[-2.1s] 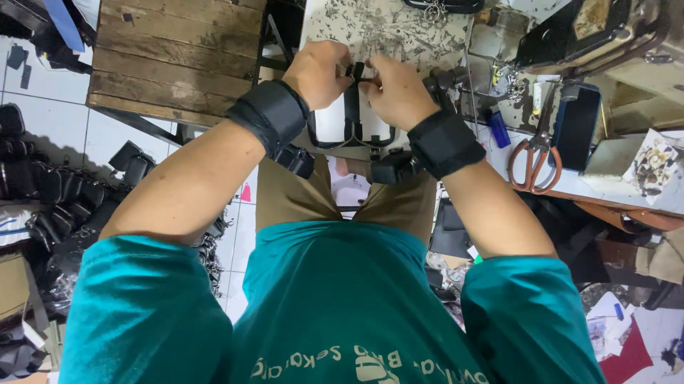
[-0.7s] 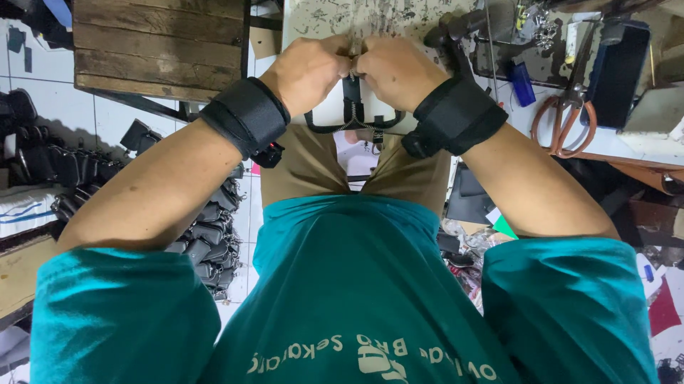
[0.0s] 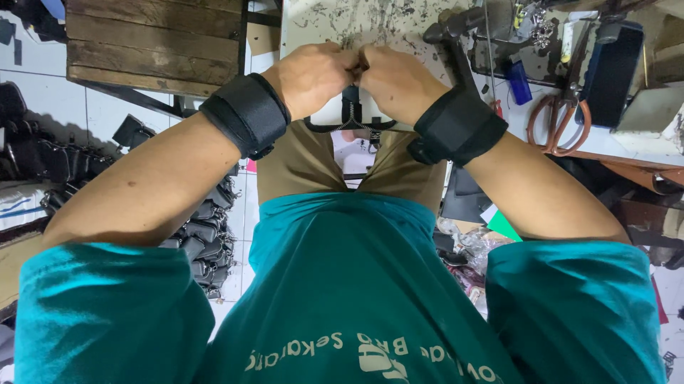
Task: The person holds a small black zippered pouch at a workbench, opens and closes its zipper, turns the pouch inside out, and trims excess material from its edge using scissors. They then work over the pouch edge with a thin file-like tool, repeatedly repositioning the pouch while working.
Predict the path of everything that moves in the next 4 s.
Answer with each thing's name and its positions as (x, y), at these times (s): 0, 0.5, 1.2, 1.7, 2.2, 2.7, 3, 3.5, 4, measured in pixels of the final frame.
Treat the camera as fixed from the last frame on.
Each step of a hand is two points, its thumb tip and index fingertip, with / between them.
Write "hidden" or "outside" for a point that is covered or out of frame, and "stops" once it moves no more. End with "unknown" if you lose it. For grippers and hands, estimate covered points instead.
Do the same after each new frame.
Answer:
small black zippered pouch with white inner panels: (352, 96) (349, 96) (348, 97) (344, 101) (337, 104) (339, 100) (339, 101) (336, 95) (341, 94)
dark metal hammer: (458, 59) (458, 59) (458, 59) (456, 57) (351, 98) (368, 96) (362, 96) (357, 112) (355, 125)
left hand: (338, 73)/(347, 80) (341, 83)/(339, 87) (320, 91)/(330, 82) (314, 101)/(285, 71) (310, 101)/(288, 80) (311, 106)/(291, 84) (311, 104)/(291, 84) (308, 95)/(295, 74) (308, 96)/(295, 78)
right hand: (375, 85)/(363, 87) (375, 95)/(373, 96) (416, 96)/(402, 72) (461, 81)/(463, 61) (369, 119)/(364, 84) (390, 118)/(381, 96) (381, 115)/(373, 82) (381, 137)/(375, 97) (380, 149)/(369, 112)

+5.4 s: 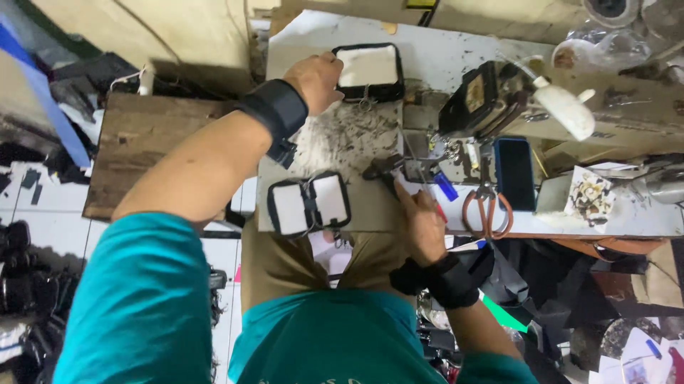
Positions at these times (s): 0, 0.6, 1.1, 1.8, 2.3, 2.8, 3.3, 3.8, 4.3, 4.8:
small black zippered pouch with white inner panels: (309, 204) (309, 204) (309, 204) (309, 204) (311, 213) (311, 208) (312, 202) (304, 193) (325, 222) (324, 231)
dark metal hammer: (392, 185) (393, 186) (392, 186) (408, 207) stops
black rounded panel with white backing: (367, 67) (365, 76) (381, 70) (379, 207) (390, 198) (394, 201) (404, 214) (403, 228) (322, 265) (316, 268)
left hand: (340, 95)/(340, 66) (354, 94)/(344, 58) (369, 66)/(367, 45) (350, 177)/(350, 189) (288, 230)/(264, 229) (287, 225)/(272, 217) (307, 201)/(286, 188) (304, 176)/(297, 165) (276, 223)/(270, 189) (255, 231)/(270, 199)
right hand: (408, 216)/(398, 180) (403, 222)/(397, 190) (401, 218)/(395, 187) (401, 225)/(384, 210) (414, 198)/(414, 179) (418, 206)/(423, 185) (435, 214)/(427, 209) (438, 224)/(455, 197) (370, 232)/(382, 196) (366, 231)/(378, 197)

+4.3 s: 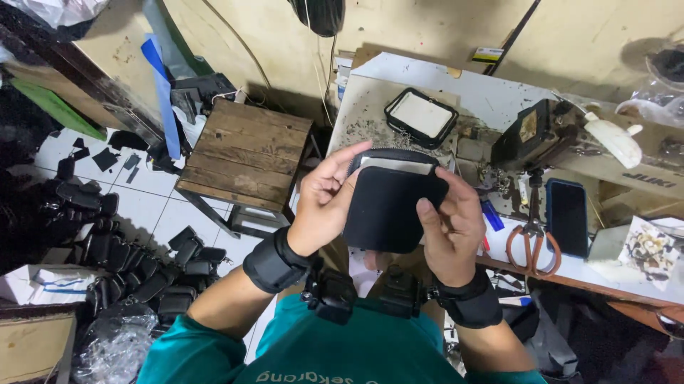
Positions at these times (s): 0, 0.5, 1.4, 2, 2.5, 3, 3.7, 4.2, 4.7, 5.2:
small black zippered pouch with white inner panels: (391, 192) (389, 198) (384, 201) (384, 201) (375, 198) (375, 201) (379, 209) (377, 209) (376, 210) (376, 216)
black rounded panel with white backing: (391, 209) (388, 207) (383, 208) (384, 207) (378, 204) (379, 206) (382, 214) (380, 212) (378, 214) (378, 219)
left hand: (361, 171)/(365, 142) (350, 167)/(366, 145) (341, 169)/(360, 151) (349, 174)/(356, 152) (335, 170)/(341, 153) (336, 172)/(341, 156) (361, 182)/(359, 169) (376, 181)/(373, 169) (362, 193)/(361, 189) (373, 180)/(380, 185)
right hand: (430, 202)/(447, 173) (427, 201)/(442, 173) (412, 197)/(428, 174) (413, 199)/(427, 175) (427, 185)/(433, 181) (424, 184)/(428, 191) (418, 184)/(417, 173) (407, 195)/(407, 189) (406, 208)/(409, 205) (400, 209)/(403, 217)

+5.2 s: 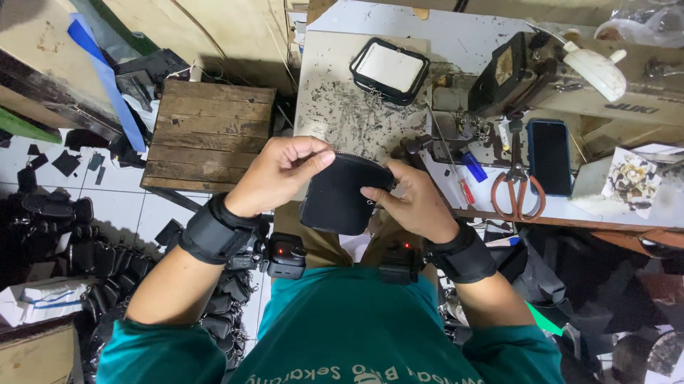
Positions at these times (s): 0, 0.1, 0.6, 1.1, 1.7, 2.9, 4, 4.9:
small black zippered pouch with white inner panels: (343, 192) (343, 195) (335, 205) (336, 179) (330, 172) (332, 169) stops
dark metal hammer: (415, 158) (415, 158) (415, 158) (415, 158) (415, 158) (336, 141) (340, 181) (361, 179)
black rounded panel with white backing: (343, 196) (343, 198) (334, 208) (337, 180) (332, 172) (334, 169) stops
left hand: (330, 155)/(339, 159) (332, 156)/(342, 155) (340, 164)/(342, 161) (348, 144)/(348, 140) (321, 163)/(280, 140) (321, 174)/(318, 146) (325, 172)/(321, 138) (322, 169)/(319, 137)
right hand: (364, 181)/(370, 189) (371, 180)/(372, 188) (372, 190)/(373, 190) (368, 181)/(373, 180) (360, 198)/(360, 186) (366, 161)/(364, 140) (381, 205)/(365, 177) (388, 202)/(386, 176)

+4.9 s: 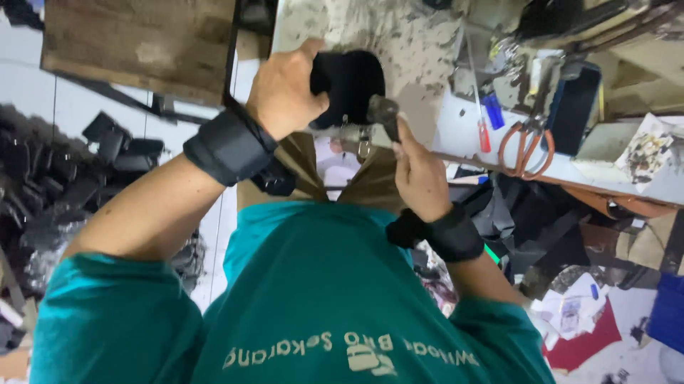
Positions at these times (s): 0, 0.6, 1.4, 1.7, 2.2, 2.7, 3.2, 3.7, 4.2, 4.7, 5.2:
small black zippered pouch with white inner panels: (338, 90) (338, 96) (338, 106) (337, 108) (338, 105) stops
dark metal hammer: (391, 126) (398, 132) (403, 107) (393, 98) (397, 86) (393, 75) (373, 81) (379, 108) (376, 136) (393, 142) (398, 118)
black rounded panel with white backing: (341, 90) (342, 96) (342, 106) (342, 108) (343, 105) stops
left hand: (321, 92)/(321, 44) (324, 98)/(323, 49) (324, 110)/(324, 63) stops
right hand: (398, 148)/(402, 116) (403, 155)/(407, 123) (409, 135)/(408, 105) (402, 122)/(402, 92) (403, 105)/(401, 79) (402, 95)/(399, 72) (381, 105)/(383, 77) (386, 131)/(381, 98) (389, 157)/(384, 127) (402, 160)/(401, 131) (406, 141)/(405, 112)

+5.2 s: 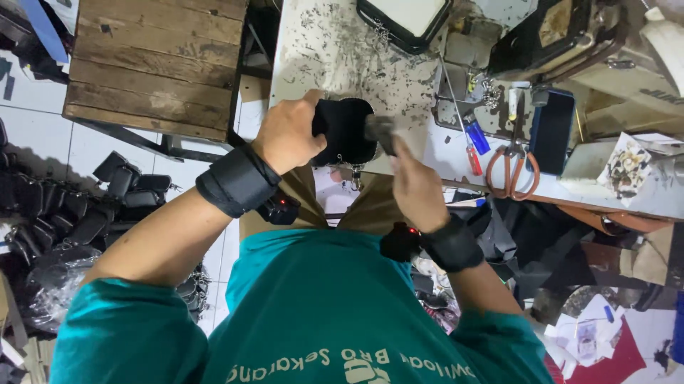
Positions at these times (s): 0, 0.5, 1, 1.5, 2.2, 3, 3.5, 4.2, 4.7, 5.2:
small black zippered pouch with white inner panels: (332, 131) (335, 134) (336, 133) (328, 124) (345, 140) (381, 135) (380, 141) (366, 150) (361, 145) (357, 141)
dark metal hammer: (387, 143) (387, 117) (391, 110) (417, 111) (428, 127) hidden hidden hidden hidden hidden
black rounded panel with white backing: (336, 131) (338, 134) (340, 133) (332, 125) (344, 146) (380, 151) (379, 155) (366, 160) (361, 155) (357, 154)
left hand: (322, 138)/(317, 99) (321, 138)/(316, 97) (324, 136)/(312, 92) (315, 110)/(316, 74) (341, 102)/(351, 72) (312, 76)/(335, 28) (307, 104)/(340, 42) (289, 108)/(319, 72) (284, 109)/(302, 66) (292, 109)/(299, 108)
right hand: (396, 163)/(394, 138) (395, 137)/(390, 114) (399, 118)/(398, 102) (424, 128)/(422, 103) (361, 127)/(377, 105) (433, 114)/(440, 107) (441, 110)/(447, 106) (420, 111)/(429, 113) (411, 104)/(419, 106) (409, 107)/(417, 108)

